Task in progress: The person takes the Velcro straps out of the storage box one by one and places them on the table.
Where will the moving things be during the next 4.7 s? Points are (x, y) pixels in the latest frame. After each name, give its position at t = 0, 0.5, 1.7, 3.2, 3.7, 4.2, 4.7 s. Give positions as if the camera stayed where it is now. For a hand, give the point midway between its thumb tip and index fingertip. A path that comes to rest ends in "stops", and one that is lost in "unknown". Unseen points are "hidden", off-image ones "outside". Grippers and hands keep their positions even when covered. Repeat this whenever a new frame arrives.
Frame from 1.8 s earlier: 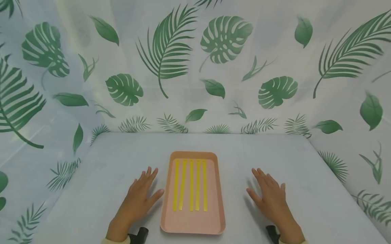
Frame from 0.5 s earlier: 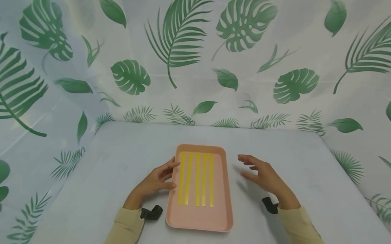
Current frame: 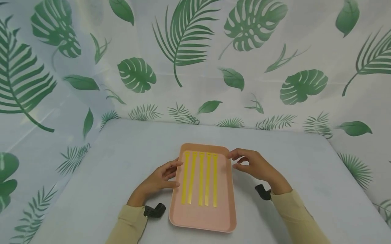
yellow Velcro strap: (185, 177) (185, 177) (185, 177) (184, 153) (201, 146) (225, 152) (244, 156)
right hand: (237, 162) (222, 158) (192, 167) (193, 151) (209, 147) (232, 152) (250, 156)

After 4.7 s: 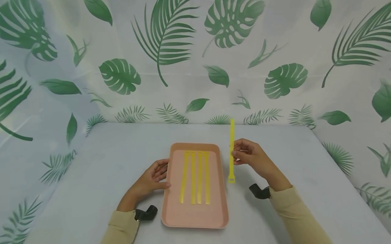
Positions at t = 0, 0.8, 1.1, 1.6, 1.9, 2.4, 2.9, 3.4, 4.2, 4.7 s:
yellow Velcro strap: (232, 151) (236, 172) (236, 175) (235, 175) (234, 176) (229, 179) stops
right hand: (238, 151) (239, 171) (239, 174) (239, 176) (240, 175) (239, 168) (233, 163) (223, 158) (202, 153) (193, 158)

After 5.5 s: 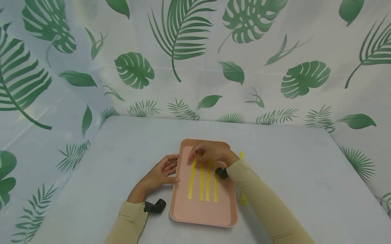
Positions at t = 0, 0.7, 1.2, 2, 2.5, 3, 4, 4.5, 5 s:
yellow Velcro strap: (192, 174) (192, 174) (190, 170) (195, 149) (203, 141) (210, 145) (235, 154) (246, 159) (257, 166)
right hand: (200, 162) (199, 165) (198, 165) (198, 150) (207, 148) (215, 149) (241, 149) (252, 155) (264, 161)

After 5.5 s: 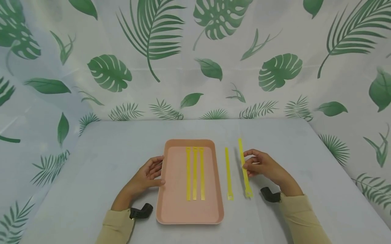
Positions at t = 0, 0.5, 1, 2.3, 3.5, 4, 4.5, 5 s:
yellow Velcro strap: (244, 167) (241, 171) (241, 172) (227, 159) stops
right hand: (249, 162) (246, 165) (246, 168) (241, 157) (220, 152) (213, 152) (204, 152) (195, 154)

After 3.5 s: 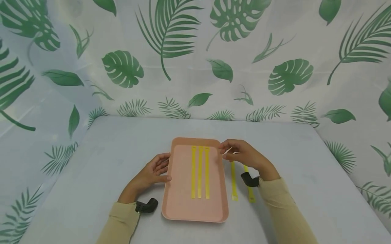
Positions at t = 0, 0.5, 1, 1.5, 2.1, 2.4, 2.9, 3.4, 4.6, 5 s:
yellow Velcro strap: (194, 171) (194, 171) (194, 171) (194, 171) (194, 171) (194, 171) (194, 171) (193, 172) (187, 158) (188, 151)
right hand: (228, 153) (220, 152) (212, 152) (203, 153) (198, 157) (199, 160) (200, 162) (200, 164) (195, 155) (196, 151)

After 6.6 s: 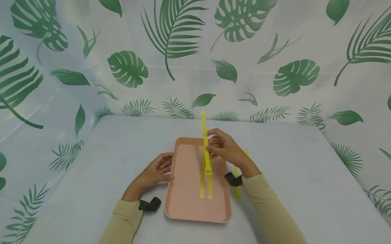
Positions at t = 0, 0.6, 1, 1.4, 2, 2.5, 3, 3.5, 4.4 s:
yellow Velcro strap: (206, 144) (219, 146) (228, 149) (235, 151) (246, 156) (254, 162) (260, 167) (262, 173) (261, 177)
right hand: (212, 142) (225, 143) (234, 146) (241, 148) (253, 153) (260, 158) (266, 163) (268, 170) (269, 171)

